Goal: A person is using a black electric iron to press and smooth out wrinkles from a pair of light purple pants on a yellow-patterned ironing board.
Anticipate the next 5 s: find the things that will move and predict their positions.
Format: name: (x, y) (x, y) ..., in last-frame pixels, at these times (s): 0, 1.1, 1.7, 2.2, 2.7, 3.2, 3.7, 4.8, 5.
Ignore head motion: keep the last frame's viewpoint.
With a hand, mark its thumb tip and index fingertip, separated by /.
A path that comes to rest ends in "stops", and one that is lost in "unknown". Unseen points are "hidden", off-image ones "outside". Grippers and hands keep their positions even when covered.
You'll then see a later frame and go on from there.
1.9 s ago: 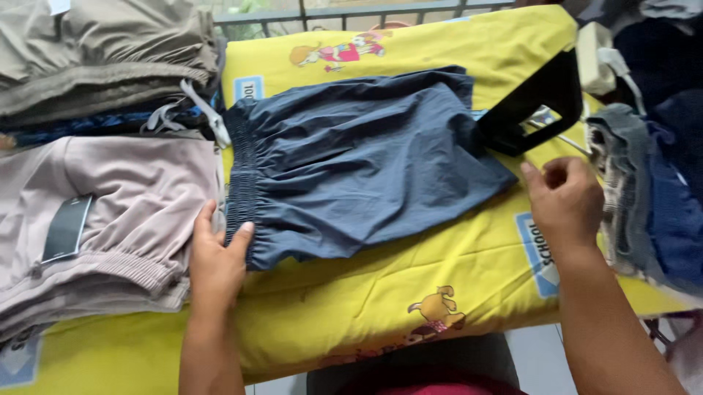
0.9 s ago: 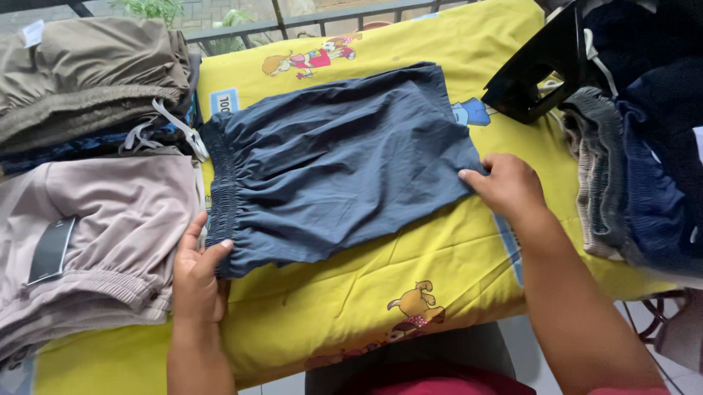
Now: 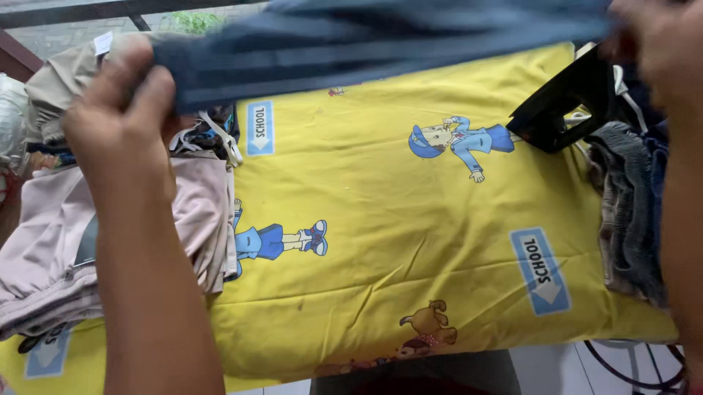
blue shorts with elastic waistband: (384, 42) (389, 172) (385, 181) (384, 179) (389, 176) (389, 176) (390, 181) (387, 164) (387, 164)
black electric iron: (565, 103) (573, 92) (491, 163) (504, 150) (499, 135) (495, 156) (499, 170) (460, 118) (476, 139)
left hand: (165, 74)/(147, 50) (398, 198)/(371, 160) (328, 108)/(322, 104) (414, 93)/(406, 93) (448, 153)/(428, 110) (402, 103)/(392, 87) (344, 109)/(339, 106) (412, 181)/(408, 139) (410, 179)/(405, 143)
right hand: (613, 30)/(606, 27) (569, 105)/(584, 101) (474, 149)/(500, 144) (486, 128)/(513, 125) (482, 104)/(509, 102) (478, 119)/(494, 129) (488, 86)/(493, 85) (439, 96)/(456, 85) (453, 105)/(478, 101)

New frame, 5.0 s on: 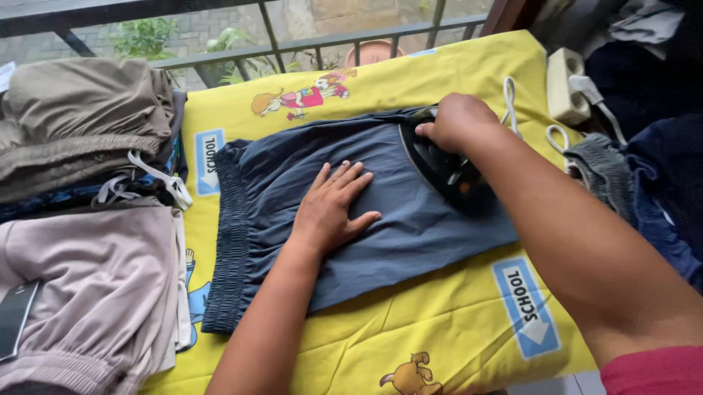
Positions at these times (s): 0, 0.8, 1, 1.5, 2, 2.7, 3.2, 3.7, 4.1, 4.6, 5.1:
black electric iron: (448, 162) (390, 233) (376, 231) (333, 259) (297, 282) (264, 232) (251, 173) (293, 267) (359, 202) (455, 202) (342, 170)
left hand: (380, 215)/(372, 174) (331, 284)/(281, 235) (320, 293)/(270, 243) (244, 282)/(213, 239) (173, 307)/(171, 256) (283, 277)/(233, 249) (270, 276)/(224, 250) (239, 302)/(194, 260) (303, 279)/(269, 246) (304, 215)/(270, 181) (307, 206)/(260, 167)
right hand: (421, 129)/(447, 121) (370, 240)/(368, 216) (347, 235)/(354, 212) (304, 273)/(304, 243) (268, 297)/(265, 267) (231, 222)/(253, 198) (221, 159)/(252, 141) (254, 269)/(270, 246) (329, 191)/(351, 173) (422, 190)/(446, 162) (317, 160)/(331, 139)

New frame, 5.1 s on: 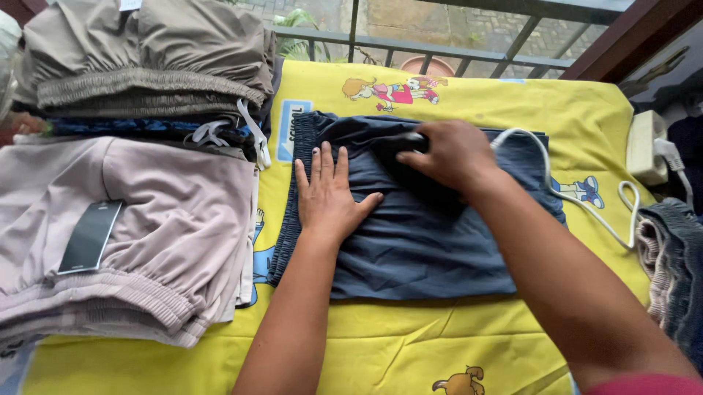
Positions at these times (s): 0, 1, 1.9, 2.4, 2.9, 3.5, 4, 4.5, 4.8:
blue shorts with elastic waistband: (417, 208) (417, 208) (417, 208) (425, 223) (424, 213) (425, 208) (431, 213) (439, 213) (439, 213)
black electric iron: (423, 173) (550, 242) (573, 214) (607, 259) (622, 274) (514, 210) (491, 249) (412, 278) (384, 285)
left hand: (380, 199)/(343, 151) (381, 196)/(342, 154) (382, 197)/(345, 153) (506, 299)/(501, 285) (394, 161)/(395, 161) (427, 305)/(406, 252) (358, 294)/(359, 287) (341, 312)/(349, 314) (351, 303)/(378, 285)
right hand: (405, 157)/(419, 142) (543, 207)/(572, 213) (567, 176)/(603, 182) (610, 219)/(640, 231) (620, 239)/(635, 239) (494, 180)/(519, 181) (472, 242)/(484, 230) (395, 287)/(403, 263) (354, 288)/(365, 272)

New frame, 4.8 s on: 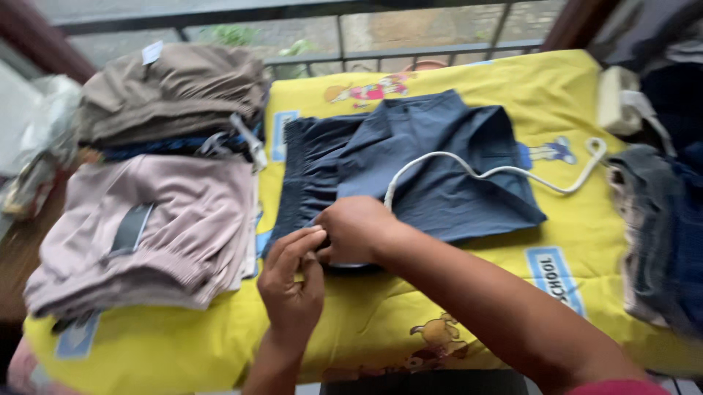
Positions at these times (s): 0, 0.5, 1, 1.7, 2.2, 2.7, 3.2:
blue shorts with elastic waistband: (401, 181) (401, 181) (401, 181) (394, 187) (402, 187) (390, 187) (384, 191)
black electric iron: (351, 248) (510, 219) (477, 138) (485, 147) (453, 152) (422, 152) (378, 141)
left hand: (307, 251)/(323, 232) (448, 269)/(437, 223) (444, 273)/(434, 224) (359, 136)/(359, 133) (466, 268)/(452, 265) (403, 207)/(403, 178) (356, 177)/(356, 153)
right hand: (324, 251)/(336, 240) (485, 193)/(516, 193) (457, 106)/(482, 105) (459, 126)/(479, 127) (433, 140)/(447, 133) (396, 144)/(412, 136) (349, 133)/(365, 123)

